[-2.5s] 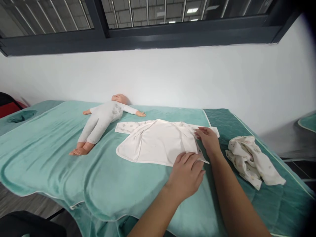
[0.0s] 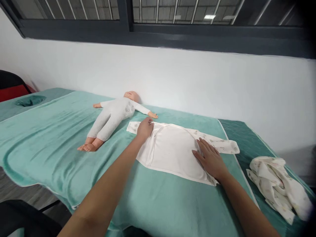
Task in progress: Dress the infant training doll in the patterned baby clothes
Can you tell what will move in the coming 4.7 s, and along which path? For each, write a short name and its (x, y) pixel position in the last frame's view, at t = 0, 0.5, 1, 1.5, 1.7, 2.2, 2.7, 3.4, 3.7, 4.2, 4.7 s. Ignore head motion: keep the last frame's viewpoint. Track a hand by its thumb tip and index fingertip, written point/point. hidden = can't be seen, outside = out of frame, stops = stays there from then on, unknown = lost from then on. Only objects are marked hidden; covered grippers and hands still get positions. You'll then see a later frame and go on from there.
left hand: (153, 124)/(153, 122) (161, 145)/(162, 137) (158, 145)/(159, 138) (152, 141)/(153, 141) stops
right hand: (195, 151)/(197, 140) (197, 152)/(198, 141) (196, 155)/(193, 145) (161, 132)/(162, 128) (160, 131)/(162, 127) (154, 145)/(155, 136) (152, 160)/(152, 147) (176, 142)/(177, 134) (177, 136)/(183, 131) (178, 142)/(184, 135) (177, 148)/(182, 140)

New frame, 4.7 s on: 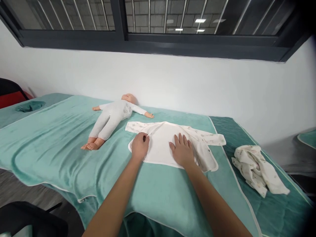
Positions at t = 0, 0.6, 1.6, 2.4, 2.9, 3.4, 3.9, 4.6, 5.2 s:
infant training doll: (115, 113) (115, 113) (119, 113) (177, 134) (182, 137) (186, 139) (191, 139) stops
white patterned baby shirt: (165, 144) (164, 147) (164, 147) (164, 147) (156, 150) (161, 149) (163, 149) (162, 151) (164, 149)
left hand: (147, 137)/(147, 138) (144, 148)/(145, 144) (111, 113)/(116, 119) (167, 134)/(170, 135) (160, 131)/(162, 132) (150, 128)/(150, 129) (143, 126)/(144, 125) (154, 129)/(155, 130) (152, 129)/(151, 130)
right hand: (171, 143)/(176, 136) (168, 167)/(172, 153) (127, 99)/(134, 98) (179, 111)/(186, 110) (150, 128)/(152, 124) (154, 124)/(158, 121) (156, 129)/(162, 127) (158, 126)/(160, 123) (203, 129)/(203, 130)

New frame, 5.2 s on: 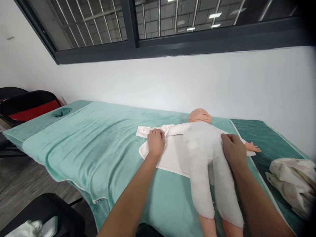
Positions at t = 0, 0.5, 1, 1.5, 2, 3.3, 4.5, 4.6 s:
infant training doll: (206, 146) (203, 143) (189, 141) (189, 142) (188, 143) (191, 138) (182, 137) (181, 137)
white patterned baby shirt: (177, 155) (176, 154) (177, 143) (177, 133) (174, 135) (177, 137) (205, 147) (208, 148)
left hand: (163, 133)/(162, 134) (170, 128)/(170, 130) (176, 117)/(176, 120) (184, 145)/(186, 140) (172, 154)/(173, 154) (224, 143)/(223, 138) (206, 135)/(208, 134) (205, 135)/(207, 134)
right hand: (223, 134)/(223, 135) (220, 134)/(219, 131) (203, 140)/(201, 130) (203, 140)/(201, 130) (203, 140)/(201, 131) (234, 140)/(233, 140) (271, 130)/(256, 140) (272, 129)/(254, 137)

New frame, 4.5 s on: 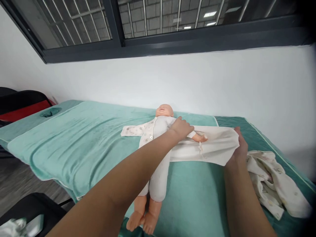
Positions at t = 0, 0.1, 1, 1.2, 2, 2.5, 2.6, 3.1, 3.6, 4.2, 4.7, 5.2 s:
infant training doll: (160, 135) (161, 135) (160, 143) stops
white patterned baby shirt: (188, 145) (190, 145) (166, 142) (169, 140) (161, 137) (161, 139) (162, 140) (160, 142) (157, 142) (161, 142) (164, 141) (165, 142)
left hand: (186, 132)/(188, 131) (185, 133)/(188, 132) (177, 137)/(182, 133) (177, 120)/(179, 121) (144, 139)/(147, 136) (142, 163)/(143, 152) (145, 163)/(145, 152) (138, 163)/(138, 164) (138, 163)/(139, 164) (135, 163)/(138, 160) (138, 138)/(140, 137) (134, 133)/(137, 136)
right hand: (235, 127)/(226, 136) (236, 126)/(224, 134) (184, 148)/(181, 140) (191, 141)/(189, 138) (172, 156)/(174, 144) (180, 161)/(180, 156) (180, 161)/(181, 161) (186, 168)/(187, 166) (165, 158)/(158, 143) (182, 170)/(179, 168) (207, 142)/(202, 138) (215, 136)/(209, 130)

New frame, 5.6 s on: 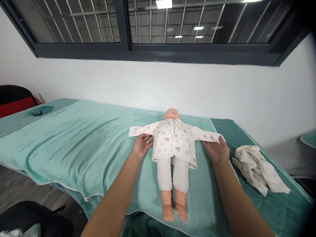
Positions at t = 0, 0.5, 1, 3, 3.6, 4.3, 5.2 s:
infant training doll: (173, 140) (173, 140) (174, 139) (174, 132) stops
white patterned baby shirt: (174, 140) (173, 140) (174, 137) (174, 131) (176, 129) (177, 128) (178, 132)
left hand: (146, 134)/(147, 135) (154, 136)/(157, 137) (162, 130)/(166, 131) (139, 127)/(137, 124) (159, 148)/(164, 138) (158, 138)/(159, 138) (145, 139)/(141, 134)
right hand: (220, 136)/(213, 132) (210, 148)/(212, 145) (191, 135)/(186, 131) unknown

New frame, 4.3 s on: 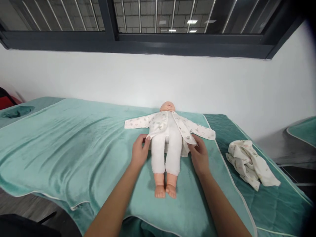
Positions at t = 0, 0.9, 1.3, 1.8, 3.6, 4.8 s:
white patterned baby shirt: (169, 126) (170, 131) (170, 131) (170, 131) (166, 135) hidden
white patterned baby pants: (248, 163) (248, 163) (248, 163) (248, 163) (255, 173) (172, 175)
left hand: (149, 138)/(151, 138) (137, 140)/(132, 134) (139, 136)/(136, 133) (135, 136)/(131, 129) (170, 196)/(177, 188) (123, 143)/(144, 137)
right hand: (190, 142)/(192, 136) (205, 143)/(208, 140) (202, 144)/(202, 141) (201, 144)/(201, 143) (244, 146)/(249, 150) (217, 165)/(223, 170)

